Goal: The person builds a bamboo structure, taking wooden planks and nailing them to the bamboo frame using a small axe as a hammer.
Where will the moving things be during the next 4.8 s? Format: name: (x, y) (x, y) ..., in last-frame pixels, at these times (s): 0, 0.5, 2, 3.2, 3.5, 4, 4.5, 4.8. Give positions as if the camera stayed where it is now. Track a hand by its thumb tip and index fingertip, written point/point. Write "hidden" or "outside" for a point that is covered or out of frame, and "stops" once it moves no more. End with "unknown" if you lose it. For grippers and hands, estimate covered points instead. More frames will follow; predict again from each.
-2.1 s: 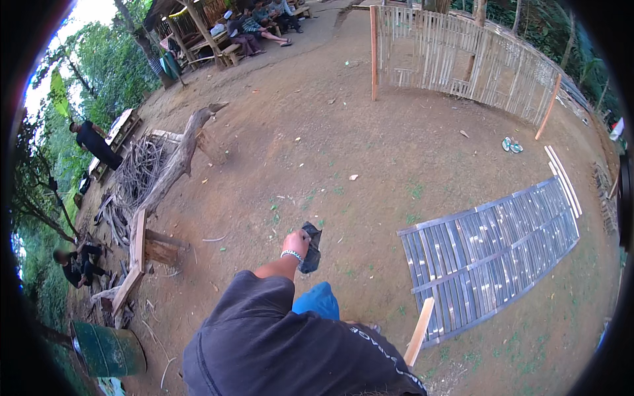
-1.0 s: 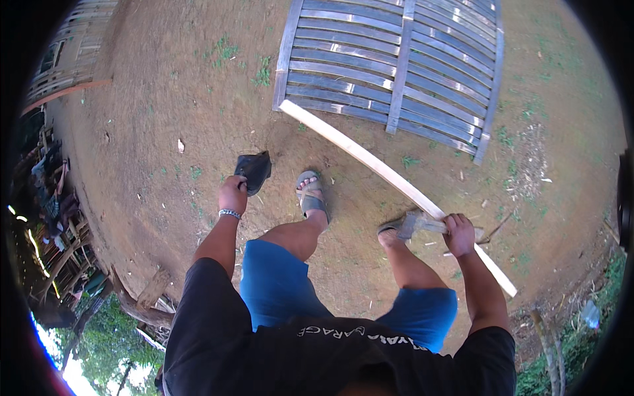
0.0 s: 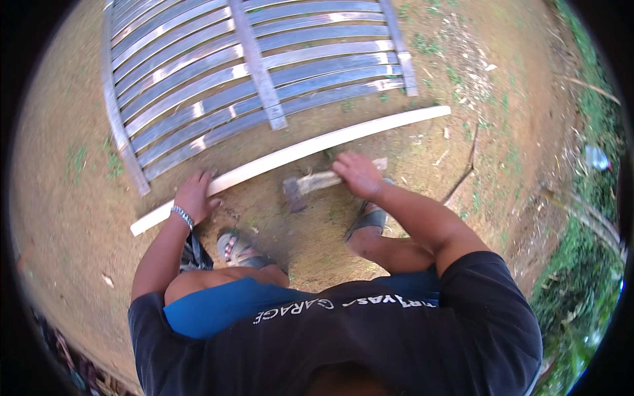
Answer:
pale wooden plank: (289, 154) (284, 161) (235, 180) (157, 90) (228, 184) (224, 177) (224, 176) (227, 173)
small axe with wooden handle: (325, 179) (313, 192) stops
slatted bamboo panel: (248, 45) (248, 45) (248, 45) (248, 45) (248, 45) (248, 45) (232, 33) (232, 30)
left hand: (215, 197)/(209, 174) (199, 202)/(206, 180) (193, 208)/(187, 185) (149, 155)/(146, 35) (219, 195)/(241, 168) (231, 184)/(239, 160) (209, 194)/(208, 174) (209, 190)/(207, 172)
right hand: (344, 177)/(335, 169) (318, 202)/(316, 180) (336, 158)/(328, 137) (261, 266)/(225, 259) (320, 213)/(302, 197) (308, 138)/(315, 122) (279, 122)/(277, 124) (279, 120)/(278, 124)

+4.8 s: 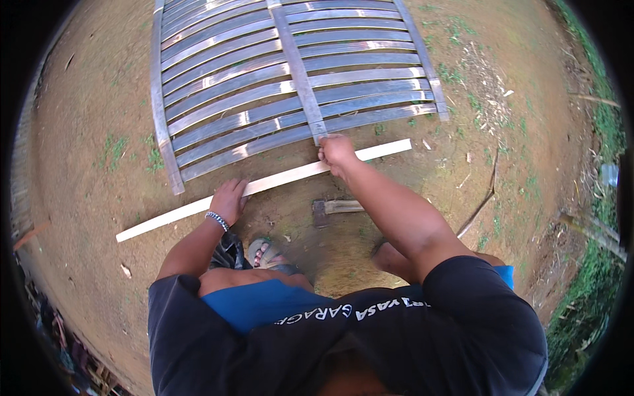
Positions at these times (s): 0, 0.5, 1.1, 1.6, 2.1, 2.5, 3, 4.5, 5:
pale wooden plank: (266, 183) (285, 160) (284, 161) (283, 154) stops
slatted bamboo panel: (289, 48) (294, 42) (290, 52) (295, 52) (293, 52) (289, 52) (292, 51) outside outside
left hand: (246, 198)/(246, 180) (284, 170)/(288, 150) (178, 215)/(166, 197) (175, 198)/(171, 185) (175, 198)/(170, 184) (177, 197)/(168, 183) (172, 200)/(165, 187) (171, 204)/(164, 191) (168, 204)/(161, 191)
right hand: (319, 137)/(317, 141) (320, 135)/(319, 143) (327, 136)/(328, 138) (328, 135)/(327, 139) (320, 139)/(321, 143) (317, 139)/(317, 142) (317, 139)/(318, 142) (369, 142)/(366, 140) (386, 150)/(383, 145)

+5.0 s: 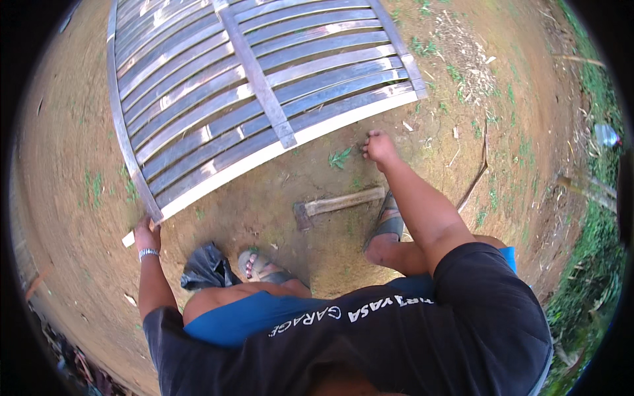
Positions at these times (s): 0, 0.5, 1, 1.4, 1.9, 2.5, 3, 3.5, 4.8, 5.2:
pale wooden plank: (267, 152) (256, 155) (282, 146) (292, 136) (288, 137) (276, 147) stops
black plastic bag of nails: (208, 267) (208, 267) (208, 267) (208, 267) (208, 267) (208, 267) (208, 267) (208, 267) (197, 276) (209, 271)
left hand: (158, 225)/(149, 213) (156, 231)/(142, 214) (244, 161)/(233, 118) (315, 172)/(301, 121) unknown
right hand: (370, 137)/(367, 132) (427, 136)/(426, 127) (413, 101)/(414, 101) (416, 99)/(416, 95) (412, 98)/(410, 95) (418, 99)/(413, 101) (426, 91)/(417, 103) (427, 88)/(422, 97) (267, 230)/(257, 217) (331, 224)/(322, 212)

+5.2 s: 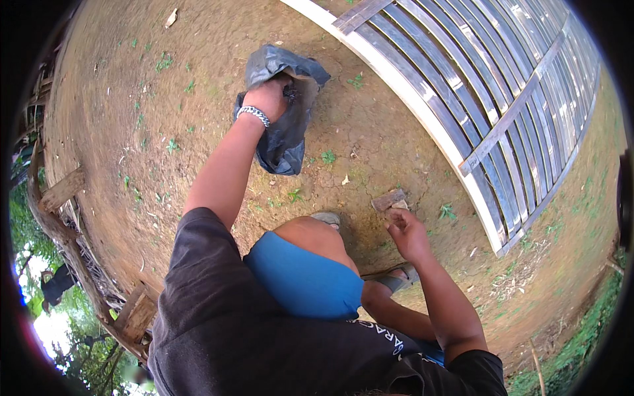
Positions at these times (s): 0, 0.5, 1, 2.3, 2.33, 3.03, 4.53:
small axe with wooden handle: (401, 213) (401, 213) (401, 213) (463, 292) (465, 290) (457, 272) (437, 290)
black plastic bag of nails: (283, 109) (280, 114) (463, 226) stops
small metal nail: hidden hidden hidden (502, 211) (498, 215) (498, 246) (497, 239)
left hand: (282, 97)/(287, 82) (289, 99)/(284, 93) (278, 96)/(276, 96) (497, 213)/(508, 215) (494, 216)/(504, 218) (496, 250)/(498, 246) (496, 241)/(498, 238)
right hand: (388, 226)/(393, 211) (390, 214)/(395, 200) (394, 222)/(402, 208) (463, 291)/(465, 286) (466, 288)/(467, 283) (461, 272)/(462, 265) (435, 294)/(440, 282)

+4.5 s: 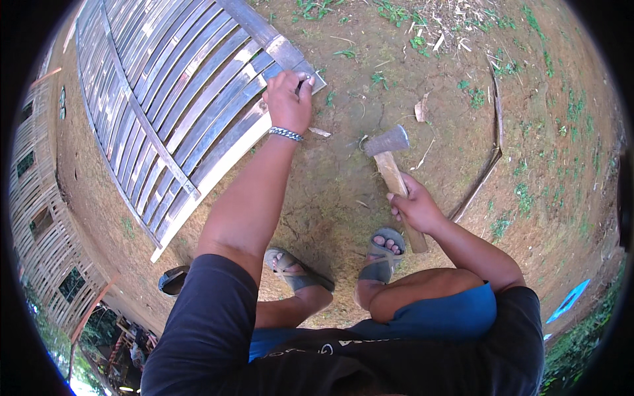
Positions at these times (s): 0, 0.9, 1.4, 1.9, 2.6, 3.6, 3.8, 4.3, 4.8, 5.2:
small axe with wooden handle: (395, 183) (354, 100) (361, 97) (357, 94) (352, 89) (350, 88) (368, 83) (370, 75) (382, 63) (410, 73)
left hand: (310, 83)/(305, 79) (315, 87)/(313, 83) (316, 83)/(313, 82) (315, 84)/(312, 81) (316, 85)/(313, 82) (316, 86)/(314, 83) (317, 85)/(315, 82) (324, 99)/(293, 54) (323, 104)/(298, 57) (321, 103)/(298, 57)
right hand: (388, 198)/(386, 175) (364, 118)/(360, 91) (368, 115)/(364, 87) (364, 113)/(361, 83) (366, 111)/(360, 84) (367, 109)/(361, 79) (366, 105)/(360, 75) (370, 110)/(367, 72) (364, 102)/(353, 62) (375, 105)/(370, 67)

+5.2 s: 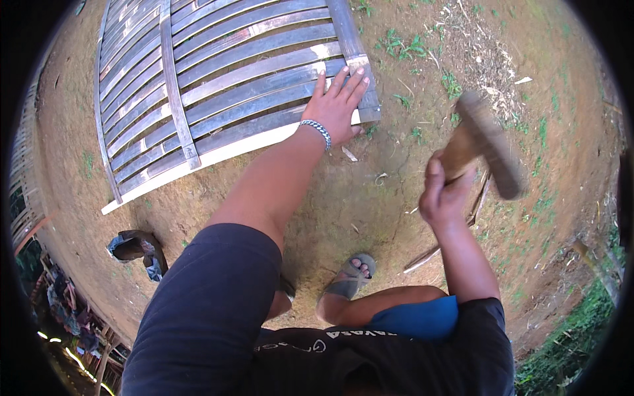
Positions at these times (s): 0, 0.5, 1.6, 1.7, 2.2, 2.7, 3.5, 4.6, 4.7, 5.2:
small axe with wooden handle: (460, 153) (413, 140) (473, 193) (396, 150) (426, 152) (432, 158) (330, 217) (321, 211) stops
black plastic bag of nails: (138, 250) (138, 250) (138, 250) (138, 250) (138, 250) (138, 250) (138, 250) (157, 248) (157, 248) (157, 242)
right hand: (421, 161)/(433, 133) (416, 165)/(426, 141) (433, 170)/(433, 159) (405, 164)/(409, 153) (414, 168)/(422, 155) (429, 185)/(434, 166) (341, 235)/(336, 220) (325, 228)/(325, 217) stops

